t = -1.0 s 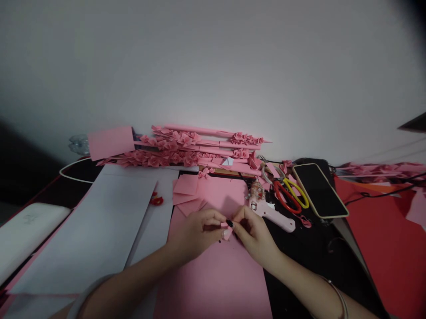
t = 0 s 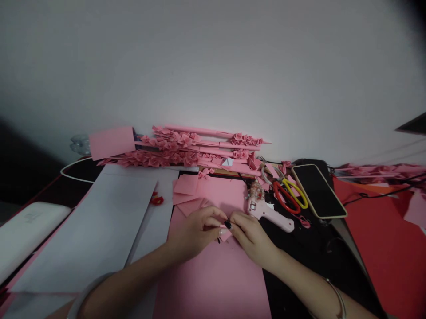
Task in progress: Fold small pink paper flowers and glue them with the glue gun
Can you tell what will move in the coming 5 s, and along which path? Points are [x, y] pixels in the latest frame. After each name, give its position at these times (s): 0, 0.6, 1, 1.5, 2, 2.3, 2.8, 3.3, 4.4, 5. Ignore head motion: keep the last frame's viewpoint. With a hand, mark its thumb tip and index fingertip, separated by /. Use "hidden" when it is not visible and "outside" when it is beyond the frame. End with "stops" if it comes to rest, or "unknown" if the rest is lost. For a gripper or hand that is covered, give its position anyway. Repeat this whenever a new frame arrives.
small folded pink paper flower: [226, 232] [225, 230] [226, 227] [225, 222] [225, 220] [224, 219] [222, 220] [224, 223] stops
left hand: [224, 230]/[225, 224] [225, 227]/[224, 225] [225, 226]/[221, 221] [227, 223]/[218, 217] [228, 223]/[222, 215] [227, 221]/[221, 214] [226, 223]/[222, 219] [230, 230]/[223, 221] [230, 233]/[222, 224] [232, 234]/[227, 224]
right hand: [229, 222]/[238, 235] [231, 220]/[237, 233] [235, 218]/[235, 225] [233, 219]/[232, 225] [231, 223]/[237, 233] [231, 226]/[235, 237] [230, 224]/[230, 229] [232, 219]/[238, 231] stops

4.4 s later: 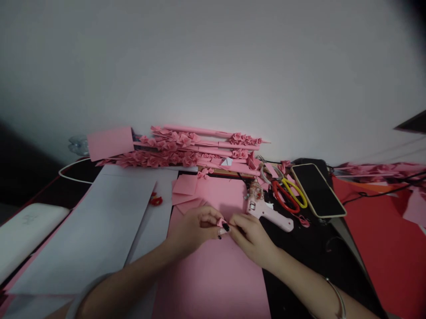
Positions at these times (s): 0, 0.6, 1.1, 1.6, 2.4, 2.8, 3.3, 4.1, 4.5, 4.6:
left hand: [230, 233]/[222, 224] [231, 234]/[227, 224] [230, 233]/[225, 234] [225, 223]/[221, 230] [223, 225]/[222, 232] [224, 228]/[221, 234] [228, 233]/[220, 240] [228, 227]/[226, 221] [227, 228]/[225, 215] [225, 228]/[224, 213]
right hand: [229, 224]/[238, 236] [234, 220]/[239, 233] [231, 223]/[234, 235] [235, 220]/[228, 220] [232, 223]/[226, 224] [232, 227]/[223, 228] [228, 232]/[227, 244] [232, 228]/[219, 228] stops

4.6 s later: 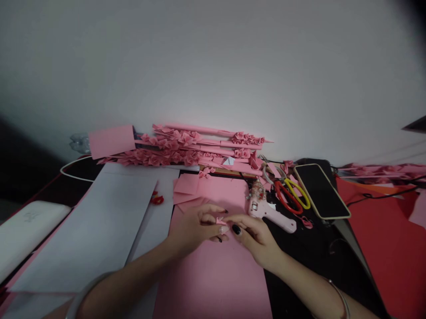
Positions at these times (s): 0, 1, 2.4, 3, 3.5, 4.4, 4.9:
small folded pink paper flower: [222, 222] [224, 226] [227, 240] [226, 241] [230, 235] [233, 223] [231, 225]
left hand: [227, 228]/[225, 213] [232, 230]/[225, 209] [231, 246]/[231, 213] [232, 247]/[234, 216] [230, 238]/[231, 221] [232, 237]/[228, 229] [229, 231]/[232, 222]
right hand: [233, 228]/[220, 225] [236, 227]/[241, 244] [226, 232]/[229, 246] [228, 235]/[236, 248] [230, 225]/[235, 241] [231, 227]/[233, 233] [227, 225]/[236, 238]

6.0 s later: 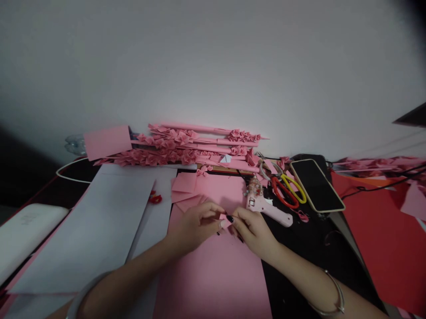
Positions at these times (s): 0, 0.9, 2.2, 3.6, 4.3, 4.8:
small folded pink paper flower: [226, 222] [220, 218] [220, 219] [220, 220] [225, 224] [225, 236]
left hand: [224, 223]/[226, 220] [222, 220]/[221, 229] [223, 222]/[221, 230] [224, 225]/[220, 231] [230, 231]/[222, 240] [230, 241]/[226, 251]
right hand: [231, 217]/[236, 233] [231, 217]/[224, 219] [230, 222]/[223, 222] [230, 225]/[221, 230] [232, 214]/[233, 221] [227, 230]/[238, 244]

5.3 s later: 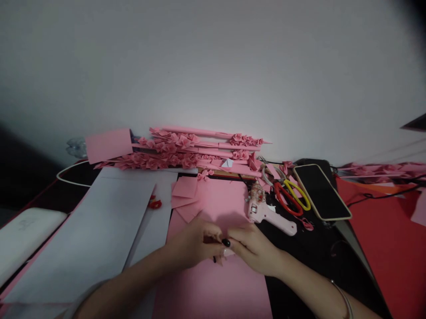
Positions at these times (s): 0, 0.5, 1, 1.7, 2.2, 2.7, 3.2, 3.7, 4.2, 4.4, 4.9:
small folded pink paper flower: [227, 248] [222, 219] [223, 223] [226, 225] [227, 222] [227, 222] [226, 225] [225, 227] stops
left hand: [227, 252]/[224, 257] [223, 223]/[222, 228] [224, 227]/[222, 234] [222, 219]/[227, 234] [221, 218]/[227, 231] [220, 222]/[230, 225] [221, 228]/[227, 230] [222, 228]/[224, 234] [223, 229]/[217, 236] [223, 229]/[216, 236] [225, 230]/[214, 222]
right hand: [225, 238]/[237, 252] [236, 219]/[231, 218] [229, 224]/[231, 227] [230, 221]/[233, 226] [232, 218]/[235, 225] [232, 219]/[235, 225] [229, 223]/[233, 227] [229, 226]/[233, 232] [229, 228]/[238, 240] stops

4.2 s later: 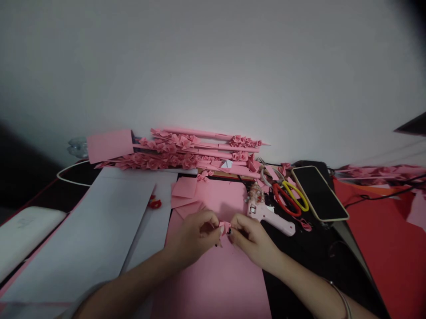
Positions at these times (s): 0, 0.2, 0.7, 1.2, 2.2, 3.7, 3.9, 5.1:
small folded pink paper flower: [224, 228] [223, 229] [224, 228] [226, 243] [224, 224] [223, 228] stops
left hand: [223, 229]/[217, 235] [222, 229]/[216, 235] [224, 229]/[213, 222] [229, 250]/[223, 231] [226, 229]/[223, 228] [224, 226]/[227, 232] [225, 223]/[226, 230] [231, 234]/[226, 239]
right hand: [229, 227]/[237, 240] [228, 225]/[235, 242] [229, 224]/[235, 240] [227, 234]/[238, 248] [235, 225]/[233, 221] [235, 227]/[223, 224] [235, 232]/[222, 225] [232, 230]/[230, 228]

